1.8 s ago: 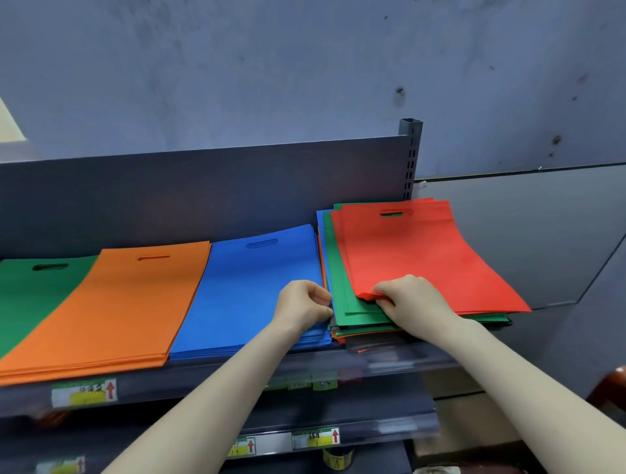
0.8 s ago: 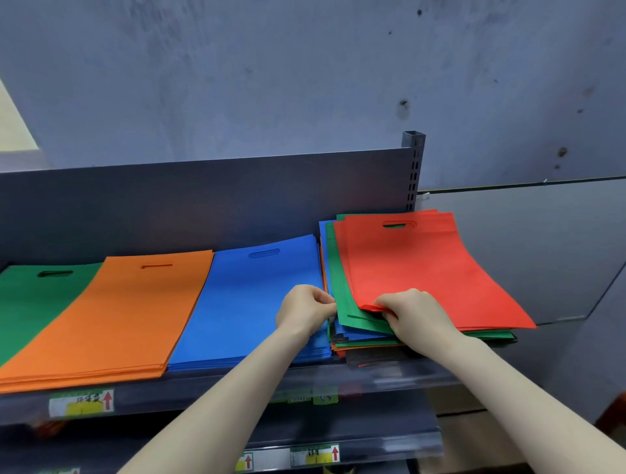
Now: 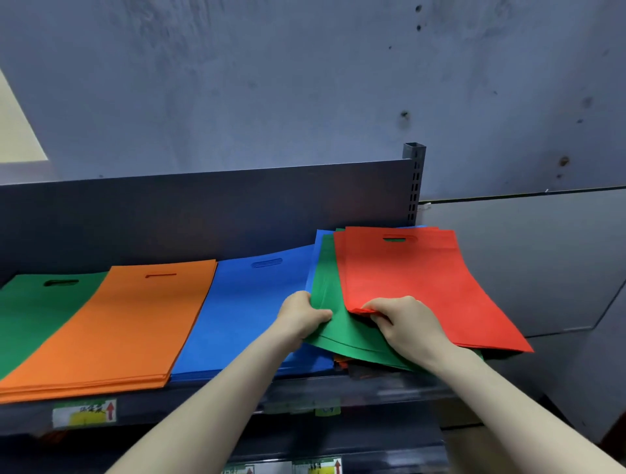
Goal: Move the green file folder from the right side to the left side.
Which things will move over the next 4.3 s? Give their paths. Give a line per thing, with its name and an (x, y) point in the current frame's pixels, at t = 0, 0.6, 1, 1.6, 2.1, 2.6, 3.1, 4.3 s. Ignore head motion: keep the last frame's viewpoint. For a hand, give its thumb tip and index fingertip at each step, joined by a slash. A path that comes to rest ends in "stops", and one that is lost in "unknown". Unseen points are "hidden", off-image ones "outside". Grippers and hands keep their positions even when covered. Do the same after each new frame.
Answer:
green tote bags: (335, 298) (299, 284) (255, 279) (259, 290) (335, 276) (336, 276) (300, 272) (86, 310)
blue tote bag: (315, 262) (267, 338) (269, 346) (261, 365) (252, 311) (258, 294) (300, 299) (300, 299)
left hand: (330, 312)/(322, 311) (228, 302)/(242, 287) (176, 314)/(189, 289) (162, 308)/(177, 318) (232, 309)/(209, 314) (241, 325)/(242, 310) (201, 292)/(212, 302) outside
right hand: (372, 312)/(358, 307) (368, 314)/(378, 320) (323, 296)/(331, 298) (315, 310)/(312, 295) (391, 298)/(385, 283) (389, 297)/(385, 280) (355, 294)/(348, 280) (91, 330)/(87, 311)

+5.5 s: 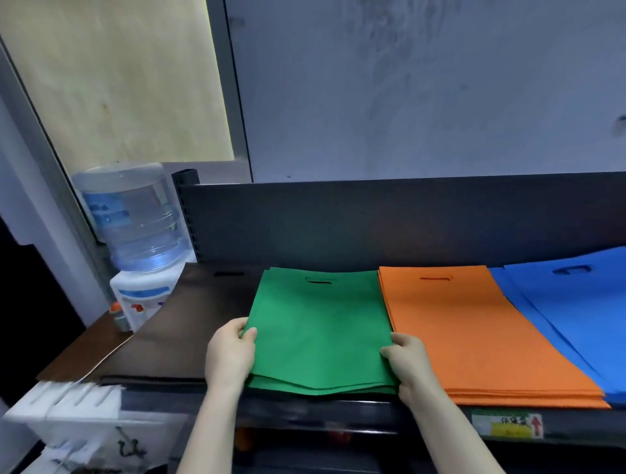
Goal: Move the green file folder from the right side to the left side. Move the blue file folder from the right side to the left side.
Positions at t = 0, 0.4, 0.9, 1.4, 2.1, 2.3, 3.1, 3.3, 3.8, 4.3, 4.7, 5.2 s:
green tote bags: (320, 327) (333, 325) (332, 319) (327, 314) stops
blue tote bag: (582, 318) (582, 318) (582, 318) (582, 318) (582, 318) (582, 318) (591, 321) (607, 325) outside stops
left hand: (249, 329)/(255, 323) (262, 333)/(273, 332) (265, 336)/(271, 333) (375, 315)/(373, 295) outside outside outside outside outside outside outside outside
right hand: (385, 358)/(382, 334) (407, 354)/(396, 329) (406, 343)/(390, 327) (475, 337)/(465, 315) outside outside outside outside outside outside outside outside

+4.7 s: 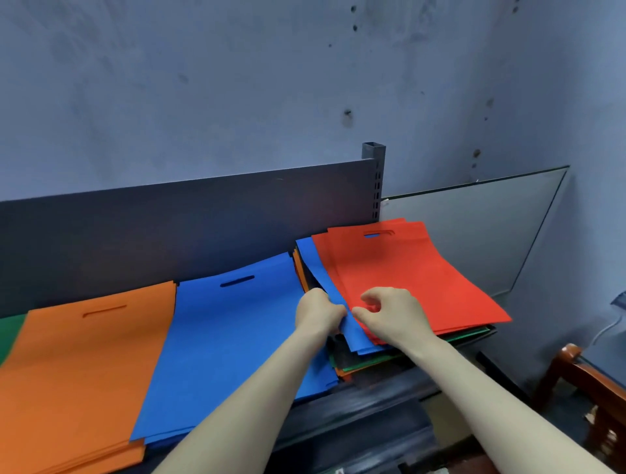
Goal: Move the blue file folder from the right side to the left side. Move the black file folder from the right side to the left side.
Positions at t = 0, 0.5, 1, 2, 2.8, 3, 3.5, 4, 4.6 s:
blue tote bags: (335, 293) (314, 294) (277, 296) (237, 347) (227, 343) (231, 346) stops
black tote bags: (343, 354) (343, 354) (343, 354) (343, 354) (343, 354) (343, 354) (306, 306) (311, 299) (340, 318)
left hand: (337, 314)/(328, 310) (292, 293)/(287, 305) (224, 301)/(221, 314) (161, 370)/(167, 349) (168, 361)/(184, 334) (236, 335)/(243, 314) (316, 336)/(330, 323) (315, 339)/(323, 323) (327, 328)/(332, 319)
right hand: (352, 307)/(360, 300) (341, 323)/(348, 314) (342, 322)/(347, 317) (313, 345)/(305, 311) (304, 352)/(294, 357) (339, 325)/(328, 315) (343, 351)/(351, 351) (353, 323)/(364, 336) (368, 316)/(381, 323)

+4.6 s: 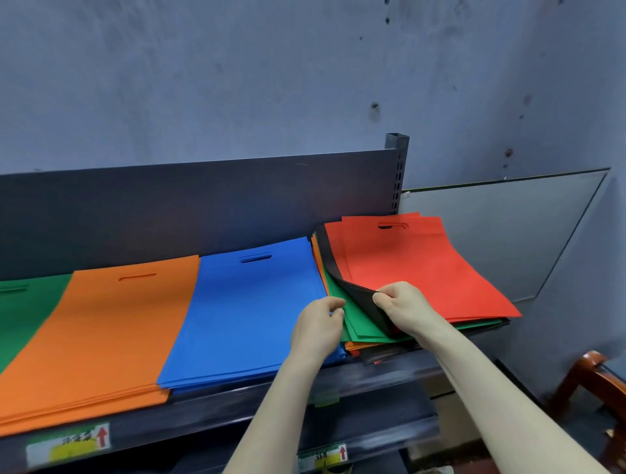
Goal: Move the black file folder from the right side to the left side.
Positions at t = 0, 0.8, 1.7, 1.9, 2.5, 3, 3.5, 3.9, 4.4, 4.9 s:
black tote bags: (350, 288) (331, 286) (273, 282) (247, 279) (144, 301) outside outside outside outside outside
left hand: (338, 305)/(344, 298) (315, 300)/(322, 302) (209, 296)/(224, 286) (176, 305)/(190, 291) (18, 369)/(35, 357) outside outside outside outside outside
right hand: (379, 297)/(391, 303) (352, 313)/(355, 296) (344, 293)/(341, 286) (313, 286)/(317, 270) (227, 313)/(212, 284) (29, 384)/(4, 342) outside outside outside outside

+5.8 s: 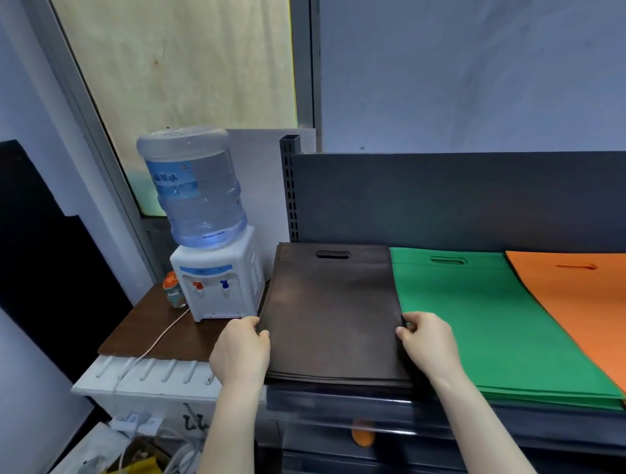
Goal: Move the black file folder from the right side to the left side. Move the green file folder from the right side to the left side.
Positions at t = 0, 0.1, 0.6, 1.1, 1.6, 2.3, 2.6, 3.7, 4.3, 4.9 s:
black tote bags: (335, 313) (334, 314) (316, 304) stops
left hand: (260, 324)/(254, 309) (262, 322)/(255, 298) (407, 307)/(393, 276) (582, 326)/(565, 287) outside outside outside outside outside outside
right hand: (399, 328)/(400, 317) (405, 327)/(409, 311) (504, 339)/(521, 305) outside outside outside outside outside outside outside

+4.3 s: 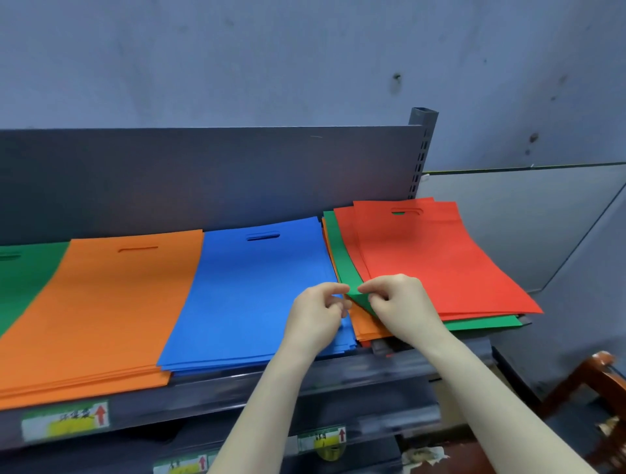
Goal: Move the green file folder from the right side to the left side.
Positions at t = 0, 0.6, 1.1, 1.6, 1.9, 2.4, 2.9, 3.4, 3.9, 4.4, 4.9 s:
green tote bags: (345, 269) (349, 273) (338, 287) (331, 280) (314, 276) (280, 272) (233, 290) (163, 294) (0, 319) outside outside
left hand: (332, 304)/(350, 287) (349, 285)/(347, 281) (328, 274)/(327, 283) (309, 266)/(312, 271) (275, 262)/(285, 256) (220, 276)/(233, 258) (156, 311)/(166, 293) (48, 322)/(54, 314) outside outside outside
right hand: (379, 294)/(359, 288) (377, 268)/(366, 269) (359, 292)/(363, 279) (362, 285)/(366, 277) (366, 281)/(370, 278) (358, 276)/(355, 276) (311, 280)/(296, 264) (240, 280)/(225, 261) (68, 314)/(59, 287) outside outside

